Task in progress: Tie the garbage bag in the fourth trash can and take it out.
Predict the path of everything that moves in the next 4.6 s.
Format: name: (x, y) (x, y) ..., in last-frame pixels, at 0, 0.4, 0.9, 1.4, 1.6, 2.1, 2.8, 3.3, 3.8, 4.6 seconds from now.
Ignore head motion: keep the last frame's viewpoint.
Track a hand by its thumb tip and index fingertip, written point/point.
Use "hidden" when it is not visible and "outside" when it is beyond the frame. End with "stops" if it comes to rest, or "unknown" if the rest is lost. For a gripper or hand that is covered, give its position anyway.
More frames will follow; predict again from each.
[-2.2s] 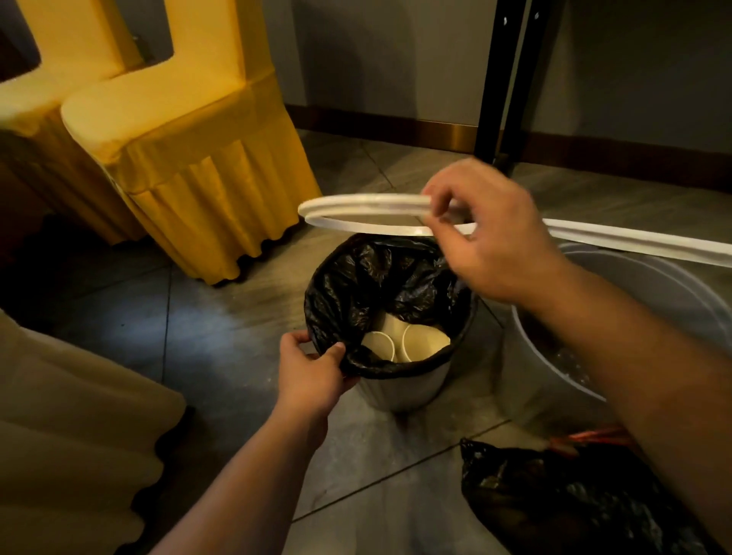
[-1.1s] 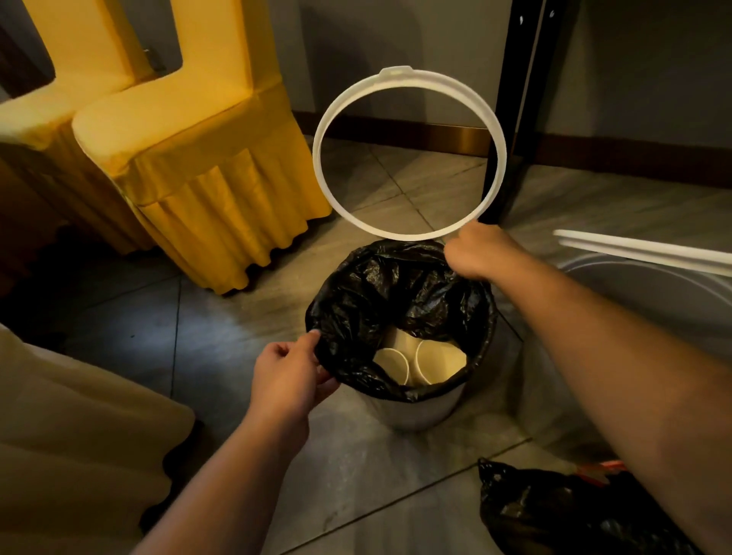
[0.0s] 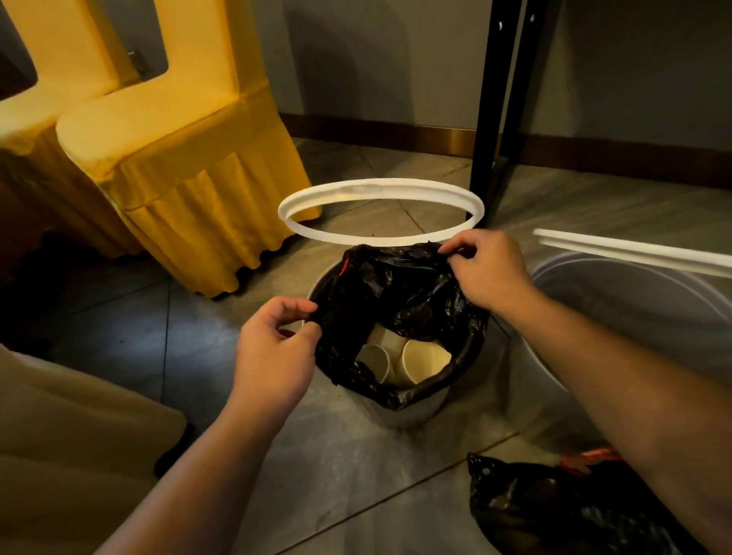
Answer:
filled black garbage bag with red drawstring: (398, 325) (396, 326) (391, 329) (400, 334) (402, 341) (402, 338) (388, 338) (373, 350) (417, 344) (436, 322)
left hand: (315, 321)/(318, 304) (300, 300)/(307, 304) (298, 328)/(292, 326) (324, 312)/(317, 320) (333, 343)/(325, 316) (312, 310)/(323, 315) (249, 300)/(261, 294) (221, 313)/(225, 306) (353, 321)/(382, 333) (458, 351)/(460, 362)
right hand: (451, 257)/(438, 255) (448, 251)/(428, 251) (446, 266)/(437, 251) (470, 310)/(491, 313) (456, 316)/(469, 293) (458, 371)/(473, 355) (503, 326)/(513, 313) (509, 345)/(508, 319) (487, 346)/(503, 326) (433, 416)/(421, 408)

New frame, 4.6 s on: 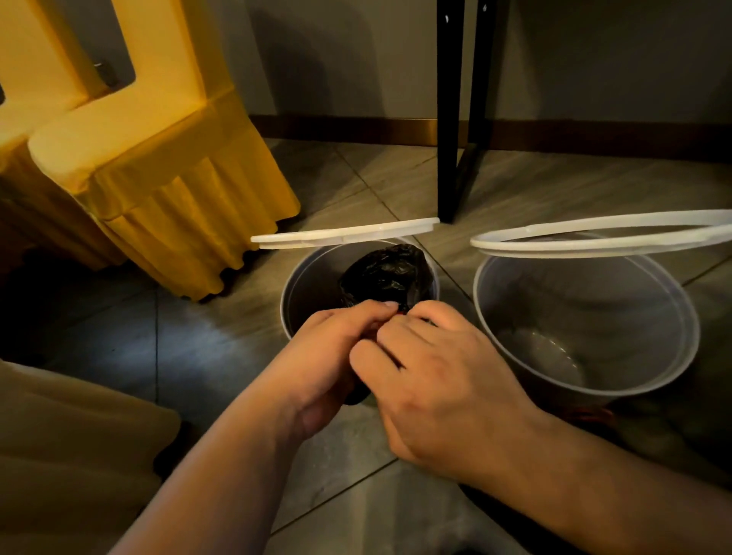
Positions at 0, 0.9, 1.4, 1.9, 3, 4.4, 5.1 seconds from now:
filled black garbage bag with red drawstring: (383, 292) (338, 323) (327, 324) (326, 321) (346, 317) (363, 324) (343, 327)
left hand: (404, 315)/(410, 327) (297, 191)/(354, 268) (285, 146)/(336, 202) (284, 180)/(308, 212) (261, 256)/(283, 271) (365, 234)/(364, 286) (340, 244)/(332, 240)
right hand: (381, 372)/(371, 366) (342, 296)/(351, 288) (317, 294)/(336, 312) (329, 295)/(348, 303) (401, 231)/(386, 252) (375, 267)/(382, 254) (331, 285)/(345, 279)

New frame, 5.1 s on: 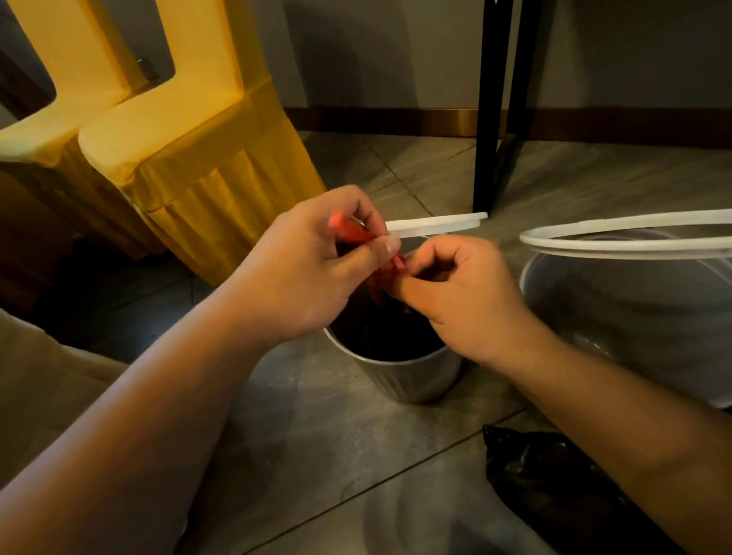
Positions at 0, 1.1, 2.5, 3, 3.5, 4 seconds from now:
filled black garbage bag with red drawstring: (395, 326) (406, 323) (412, 314) (424, 318) (428, 300) (395, 253)
left hand: (394, 239)/(386, 235) (375, 279)/(372, 279) (291, 303)/(291, 314) (448, 343)/(422, 288) (381, 320)/(394, 300) (343, 225)/(350, 198)
right hand: (382, 282)/(396, 275) (470, 227)/(467, 213) (499, 299)/(506, 321) (469, 277)/(457, 305) (481, 339)/(460, 322) (461, 314)/(462, 274)

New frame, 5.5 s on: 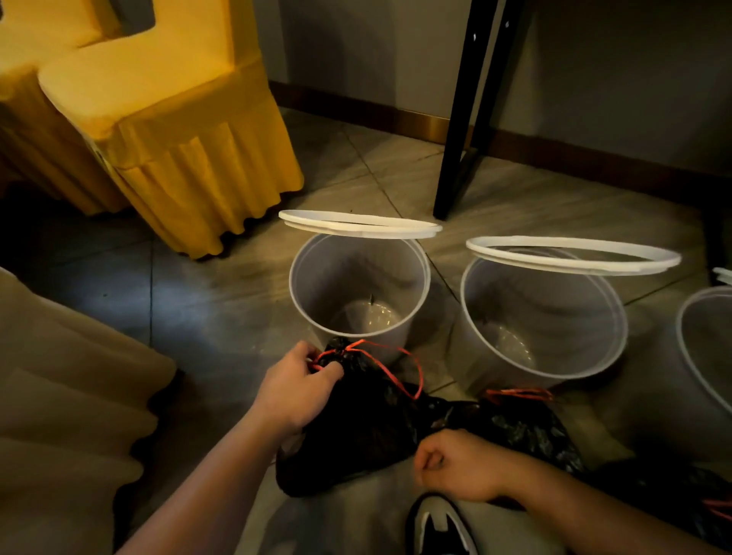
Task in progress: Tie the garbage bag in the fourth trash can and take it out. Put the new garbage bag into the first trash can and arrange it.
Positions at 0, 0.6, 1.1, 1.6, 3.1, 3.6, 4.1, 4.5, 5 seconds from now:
filled black garbage bag with red drawstring: (349, 421) hidden hidden hidden (340, 405) stops
empty black garbage bag: hidden outside outside outside (505, 231) (556, 281) (708, 279) (564, 214) (460, 191)
left hand: (339, 367)/(325, 366) (426, 362)/(414, 353) outside outside (449, 189)/(486, 172) (399, 147)/(340, 144) (466, 153)/(502, 146) (317, 125)/(344, 68) (249, 116)/(264, 78)

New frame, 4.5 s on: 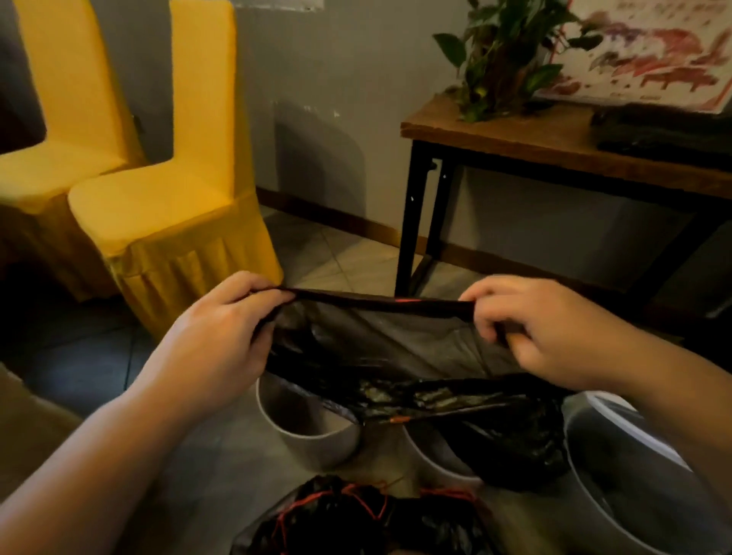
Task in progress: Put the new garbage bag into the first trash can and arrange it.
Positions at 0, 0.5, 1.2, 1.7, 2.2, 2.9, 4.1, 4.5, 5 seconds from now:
empty black garbage bag: (417, 378) (370, 346) (353, 378) (356, 386) (360, 393) (352, 399) (346, 430) (356, 436) (359, 435)
left hand: (272, 329)/(290, 295) (234, 309)/(246, 284) (227, 356)/(242, 334) (231, 380)/(251, 350) (236, 376)/(262, 374) (244, 395)/(256, 360) (271, 436)/(271, 402) (248, 426)/(269, 428) (250, 447)/(283, 399)
right hand: (504, 337)/(490, 347) (486, 326)/(473, 330) (449, 359)/(458, 360) (469, 373)/(476, 382) (472, 390)/(474, 396) (461, 399)/(453, 397) (446, 399)/(463, 424) (459, 421)/(447, 411) (455, 422)/(461, 428)

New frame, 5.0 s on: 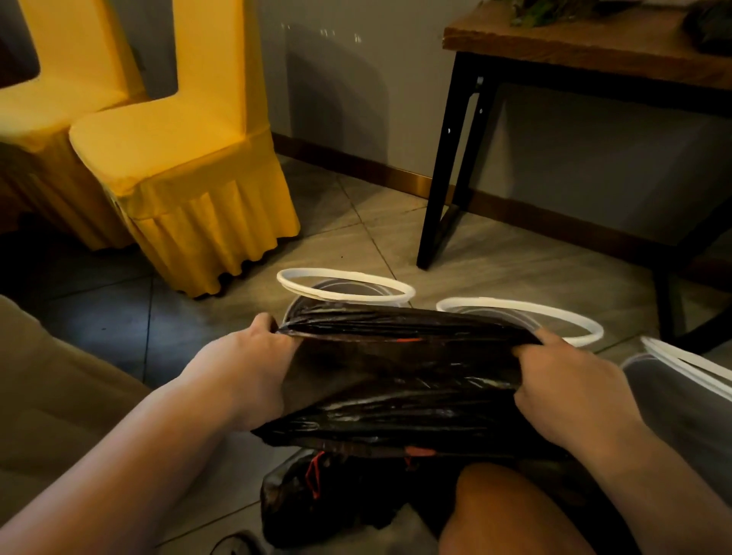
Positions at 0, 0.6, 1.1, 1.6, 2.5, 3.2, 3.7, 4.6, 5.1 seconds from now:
empty black garbage bag: (400, 383) (391, 387) (365, 389) (338, 364) (348, 351) (352, 363) (353, 358) (351, 348) (351, 343)
left hand: (284, 393)/(317, 343) (288, 394)/(310, 380) (270, 383)/(275, 351) (262, 363)/(261, 339) (321, 336)/(334, 314) (330, 354)/(336, 344) (339, 345)/(338, 334) (331, 347)/(338, 332) (309, 338)/(320, 313)
right hand: (513, 372)/(520, 379) (502, 386)/(485, 372) (470, 407)/(452, 379) (417, 384)/(416, 359) (366, 338)/(363, 328) (354, 342)/(342, 334) (341, 338)/(343, 315) (368, 330)/(367, 316) (409, 329)/(398, 321)

